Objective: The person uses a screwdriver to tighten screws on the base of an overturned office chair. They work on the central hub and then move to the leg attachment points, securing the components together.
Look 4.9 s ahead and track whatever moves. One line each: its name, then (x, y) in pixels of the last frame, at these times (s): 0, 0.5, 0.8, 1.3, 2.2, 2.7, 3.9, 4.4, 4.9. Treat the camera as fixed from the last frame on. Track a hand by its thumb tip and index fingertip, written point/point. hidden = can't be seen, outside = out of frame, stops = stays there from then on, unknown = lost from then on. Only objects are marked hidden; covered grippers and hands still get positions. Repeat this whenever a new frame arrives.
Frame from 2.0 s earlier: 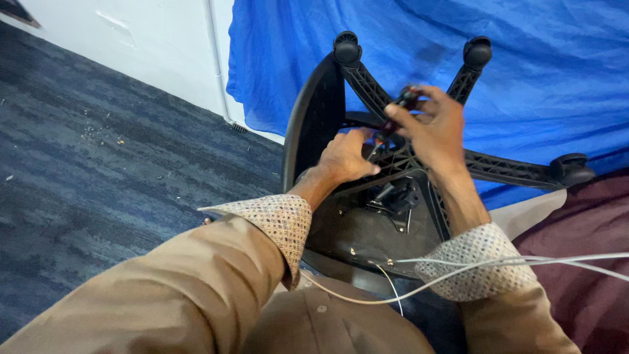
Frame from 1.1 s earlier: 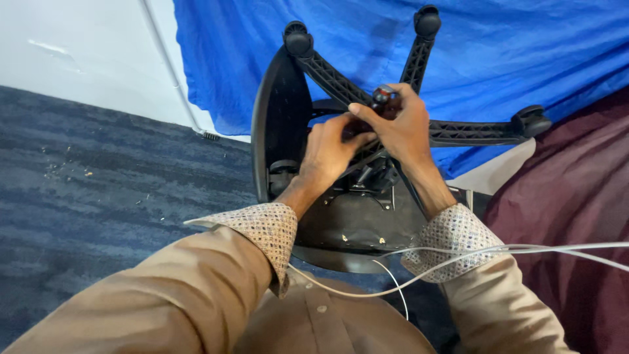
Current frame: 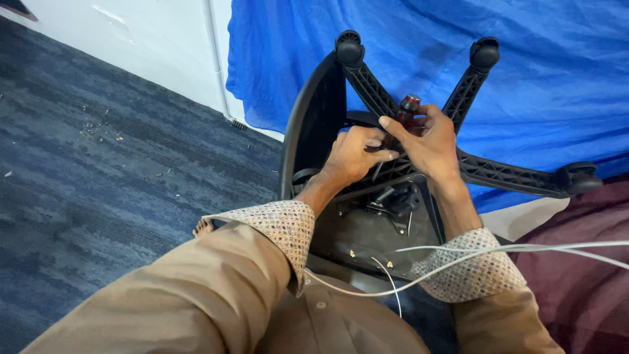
left hand: (396, 155)/(383, 139) (397, 151)/(381, 138) (399, 155)/(383, 140) (401, 157)/(390, 140) (397, 147)/(391, 132) (401, 147)/(393, 131) (398, 151)/(379, 134) (392, 153)/(378, 137) (394, 154)/(377, 140)
right hand: (388, 122)/(407, 113) (387, 120)/(407, 117) (390, 120)/(397, 105) (396, 120)/(403, 102) (401, 116)/(403, 97) (400, 114)/(404, 94) (383, 122)/(397, 118) (385, 122)/(404, 114) (383, 121)/(398, 115)

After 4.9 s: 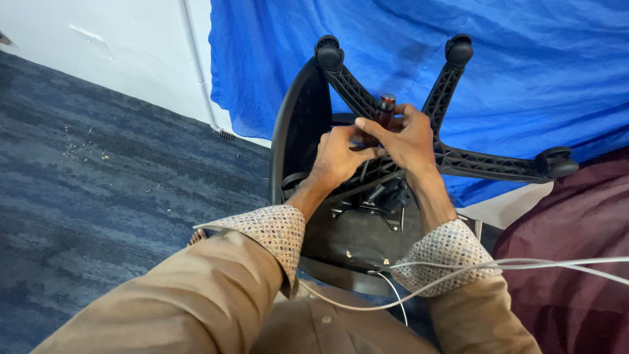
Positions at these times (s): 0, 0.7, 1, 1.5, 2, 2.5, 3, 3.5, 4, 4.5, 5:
left hand: (381, 155)/(363, 142) (381, 148)/(374, 125) (380, 152)/(369, 134) (379, 150)/(367, 135) (379, 150)/(369, 131) (379, 148)/(369, 126) (380, 149)/(372, 131) (378, 149)/(373, 128) (377, 147)/(370, 126) (376, 148)/(371, 134) (375, 148)/(372, 141)
right hand: (366, 123)/(381, 117) (381, 117)/(383, 101) (366, 119)/(383, 104) (367, 119)/(376, 108) (368, 122)/(375, 107) (374, 117)/(380, 104) (378, 120)/(381, 104) (379, 120)/(381, 102) (380, 120)/(383, 100) (378, 119)/(385, 95) (379, 120)/(384, 92)

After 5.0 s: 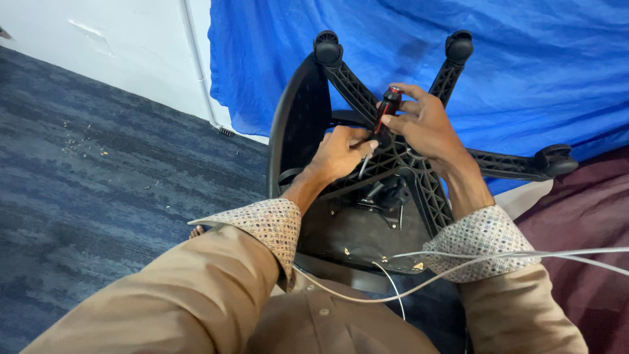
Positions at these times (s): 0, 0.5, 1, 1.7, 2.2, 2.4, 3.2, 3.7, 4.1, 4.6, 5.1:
right hand: (382, 117)/(388, 89) (381, 115)/(387, 90) (380, 116)/(388, 89) (374, 118)/(387, 100) (375, 113)/(391, 101) (379, 108)/(385, 92) (374, 114)/(390, 102) stops

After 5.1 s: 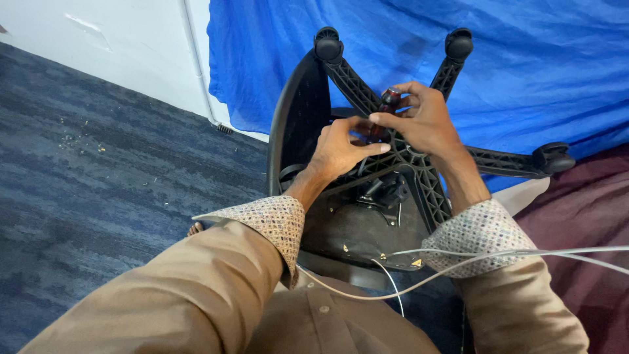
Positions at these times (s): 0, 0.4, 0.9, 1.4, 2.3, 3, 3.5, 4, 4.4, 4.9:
left hand: (380, 151)/(367, 134) (379, 143)/(370, 127) (379, 142)/(371, 121) (378, 140)/(371, 123) (379, 141)/(373, 124) (377, 150)/(367, 135) (377, 149)/(366, 133) (375, 148)/(361, 134) (376, 145)/(372, 125) (374, 143)/(372, 131)

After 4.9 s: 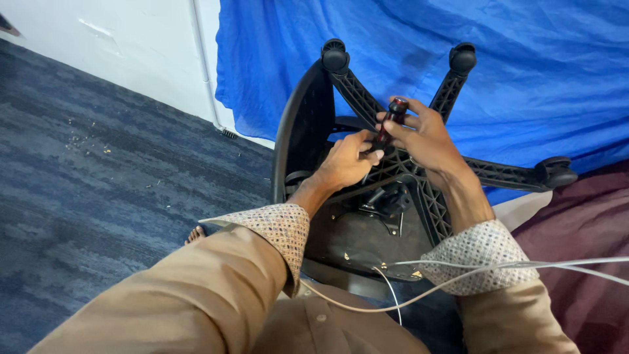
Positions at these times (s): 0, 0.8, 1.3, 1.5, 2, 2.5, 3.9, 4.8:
left hand: (382, 153)/(380, 141) (382, 155)/(368, 142) (383, 154)/(366, 141) (382, 150)/(378, 137) (383, 151)/(375, 130) (379, 156)/(374, 142) (384, 158)/(370, 140) (384, 157)/(375, 139)
right hand: (386, 123)/(388, 102) (374, 122)/(392, 110) (375, 125)/(392, 111) (384, 118)/(390, 104) (374, 113)/(383, 103) (375, 120)/(384, 121) (376, 130)/(394, 116) (376, 124)/(384, 107)

